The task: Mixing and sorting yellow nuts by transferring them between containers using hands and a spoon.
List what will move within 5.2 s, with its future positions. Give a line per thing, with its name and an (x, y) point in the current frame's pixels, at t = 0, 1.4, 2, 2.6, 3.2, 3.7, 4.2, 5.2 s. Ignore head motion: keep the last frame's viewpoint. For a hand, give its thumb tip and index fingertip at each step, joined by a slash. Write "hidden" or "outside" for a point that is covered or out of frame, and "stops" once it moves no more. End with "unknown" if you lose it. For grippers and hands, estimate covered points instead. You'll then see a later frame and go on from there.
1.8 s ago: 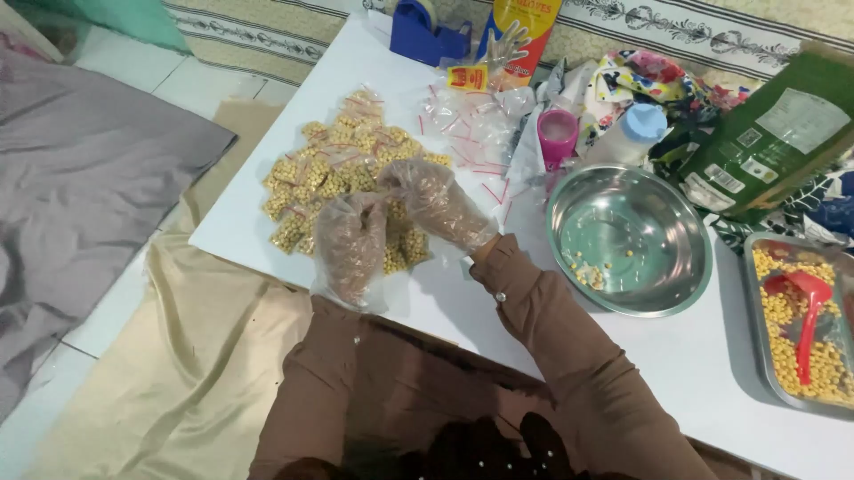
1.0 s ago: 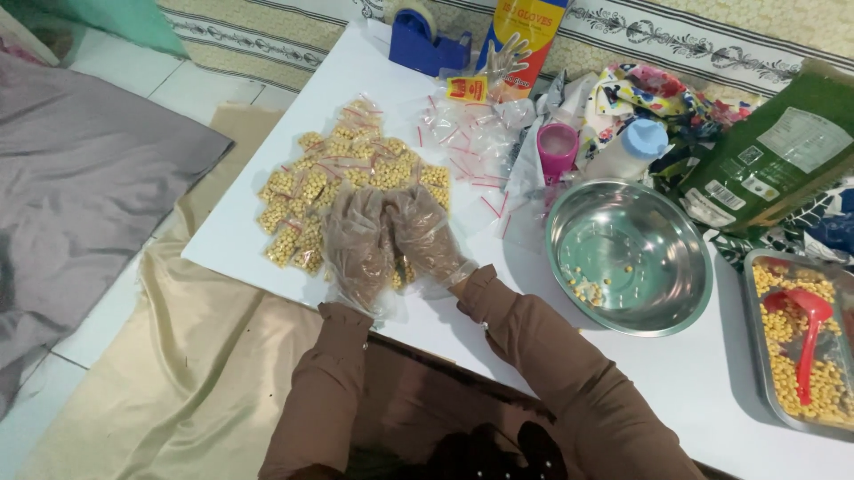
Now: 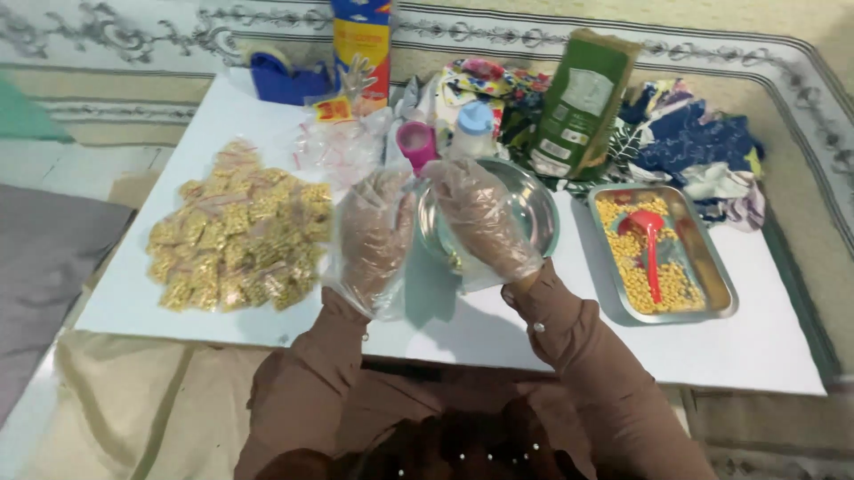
green chickpea bag: (582, 107) (582, 107) (577, 100) (612, 81) (647, 109) (657, 131) (642, 134) (640, 132)
left hand: (416, 194)/(412, 171) (648, 240)/(642, 206) (600, 172)/(554, 132) (592, 138)/(557, 130) (579, 106)/(597, 105) (598, 95)/(610, 119) (587, 94)/(592, 126) (597, 101)/(584, 122)
right hand: (426, 191)/(424, 175) (667, 224)/(675, 211) (577, 72)/(614, 73) outside/(652, 9) (744, 79)/(744, 129) (752, 140)/(737, 172) (737, 166)/(717, 182) (731, 171)/(720, 184)

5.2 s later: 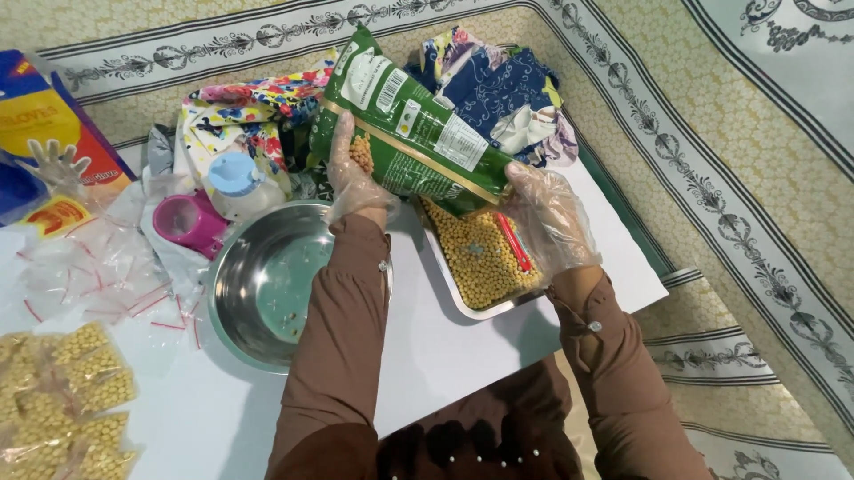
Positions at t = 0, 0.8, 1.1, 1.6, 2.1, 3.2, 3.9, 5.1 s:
left hand: (344, 114)/(355, 130) (339, 111)/(353, 138) (337, 111)/(346, 123) (342, 113)/(353, 129) (334, 119)/(347, 128) (340, 106)/(354, 104) (356, 107)/(355, 117) (350, 107)/(348, 116)
right hand: (499, 160)/(499, 172) (511, 163)/(498, 169) (543, 197)/(511, 162) (512, 162)/(497, 158) (522, 177)/(509, 171) (505, 203)/(522, 182) (525, 169)/(507, 156) (525, 172)/(512, 156)

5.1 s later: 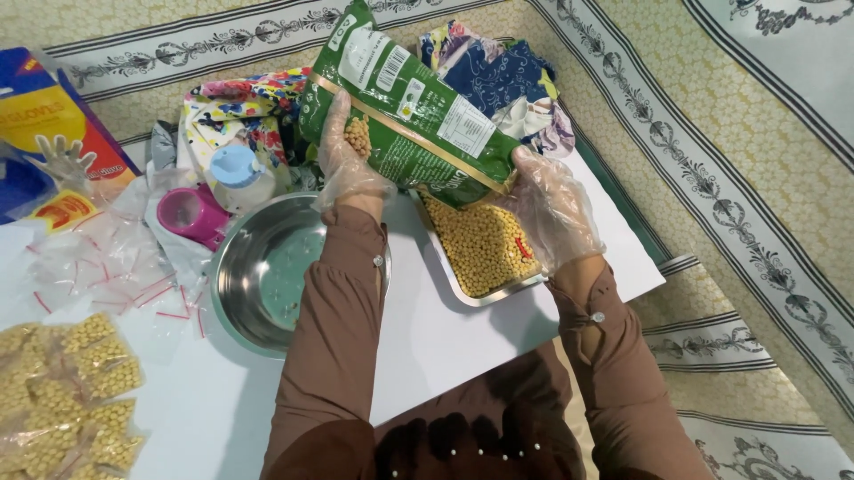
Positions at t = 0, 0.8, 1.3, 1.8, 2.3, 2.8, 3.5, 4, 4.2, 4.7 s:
green chickpea bag: (411, 111) (403, 124) (406, 88) (373, 101) (351, 114) (344, 100) (331, 109) stops
red plastic spoon: (522, 247) (522, 247) (522, 247) (522, 247) (522, 247) (522, 247) (522, 247) (522, 247) (522, 247) (498, 197)
left hand: (344, 93)/(344, 105) (317, 155)/(335, 146) (367, 132)/(380, 131) (399, 146)/(420, 165) (378, 159)/(407, 173) (368, 158)/(387, 165) (450, 163)/(447, 147) (488, 230)/(481, 202) (495, 227)/(485, 201) (485, 223)/(478, 192)
right hand: (517, 156)/(505, 142) (471, 79)/(476, 84) outside/(445, 13) unknown

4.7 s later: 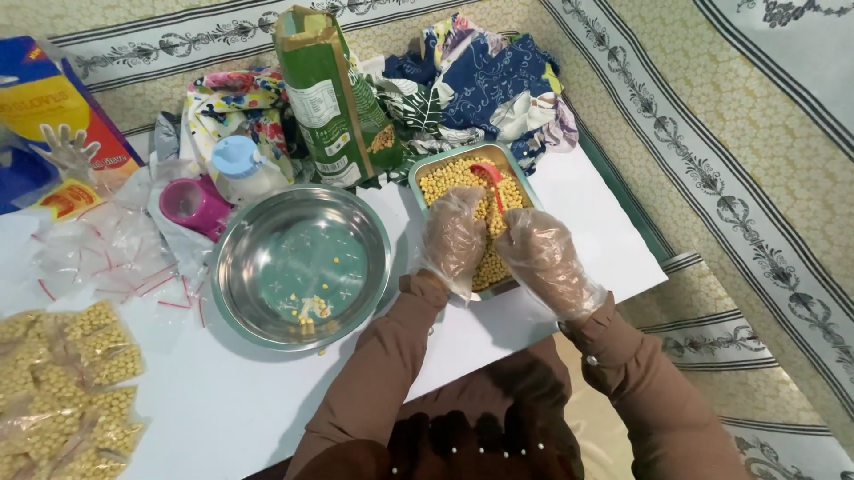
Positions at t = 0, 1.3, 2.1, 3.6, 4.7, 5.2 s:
red plastic spoon: (496, 192) (503, 177) (520, 197) (526, 214) (305, 281) (476, 203)
left hand: (485, 219)/(478, 188) (471, 195)/(459, 164) (477, 190)/(472, 168) (472, 222)/(468, 198) (277, 274)/(274, 255) (393, 238)/(395, 219)
right hand: (509, 229)/(507, 231) (528, 197)/(525, 197) (533, 214)/(523, 213) (580, 186)/(565, 197) (324, 302)/(322, 298) (512, 210)/(494, 213)

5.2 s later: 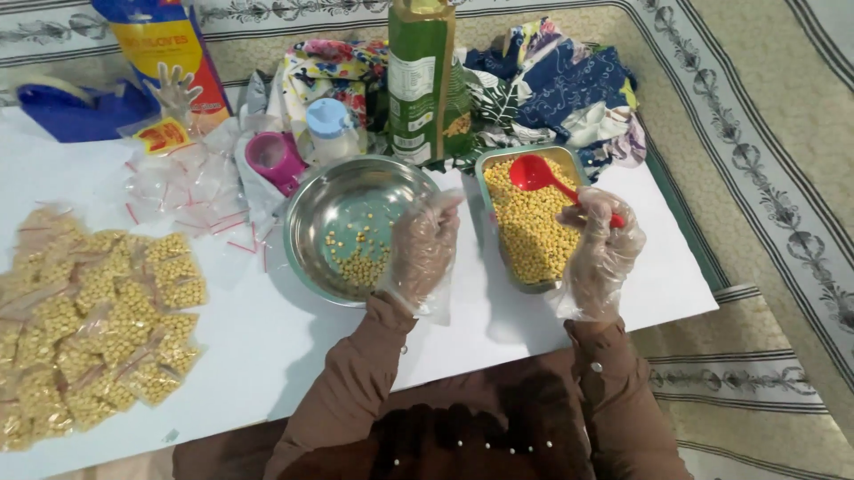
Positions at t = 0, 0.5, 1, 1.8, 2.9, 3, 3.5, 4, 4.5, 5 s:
red plastic spoon: (560, 188) (585, 204) (597, 214) (601, 216) (387, 224) (371, 236) (491, 191) (590, 208) (584, 218) (601, 216)
left hand: (466, 212)/(473, 194) (542, 215)/(522, 190) (543, 218)/(536, 199) (545, 216)/(547, 198) (358, 224)/(360, 214) (350, 229)/(355, 223) (422, 212)/(416, 209) (511, 217)/(510, 202) (537, 215)/(535, 197) (552, 218)/(550, 196)
right hand: (598, 198)/(576, 201) (602, 209)/(589, 215) (645, 206)/(622, 215) (661, 207)/(641, 213) (412, 217)/(399, 232) (383, 245)/(377, 251) (532, 195)/(510, 201) (597, 213)/(588, 215) (616, 203)/(591, 216) (661, 202)/(639, 212)

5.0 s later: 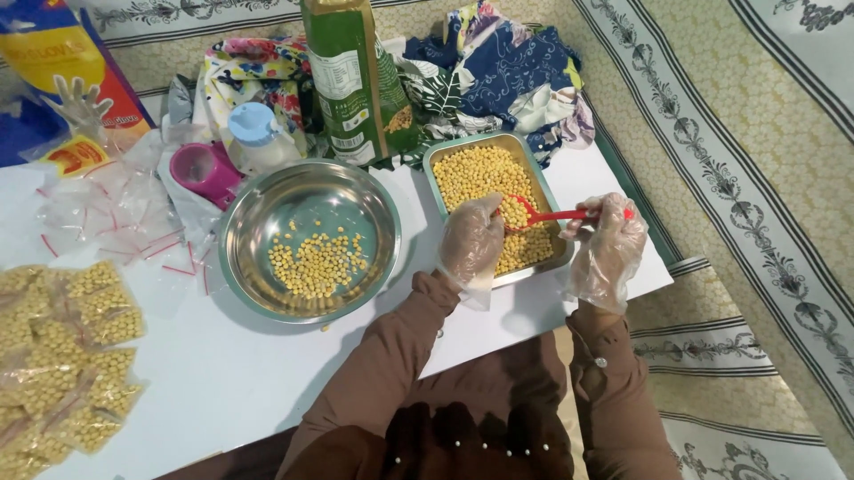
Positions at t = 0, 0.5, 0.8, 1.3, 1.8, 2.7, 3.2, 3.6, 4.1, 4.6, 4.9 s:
red plastic spoon: (551, 216) (547, 214) (510, 210) (351, 223) (304, 247) (526, 196) (541, 215) (546, 212) (544, 213) (472, 200) (358, 214)
left hand: (508, 217)/(504, 194) (495, 213)/(496, 192) (463, 214)/(456, 194) (306, 230)/(299, 210) (281, 231)/(281, 240) (469, 215)/(468, 196) (490, 219)/(489, 201) (499, 220)/(496, 199) (494, 224)/(491, 205) (429, 216)/(418, 190) (322, 232)/(307, 206)
right hand: (609, 198)/(588, 209) (605, 195)/(585, 206) (571, 183)/(552, 193) (388, 185)/(371, 205) (323, 259)/(317, 261) (540, 198)/(530, 204) (592, 195)/(569, 211) (601, 195)/(581, 207) (599, 191)/(578, 204) (526, 161)/(504, 183) (396, 171)/(381, 197)

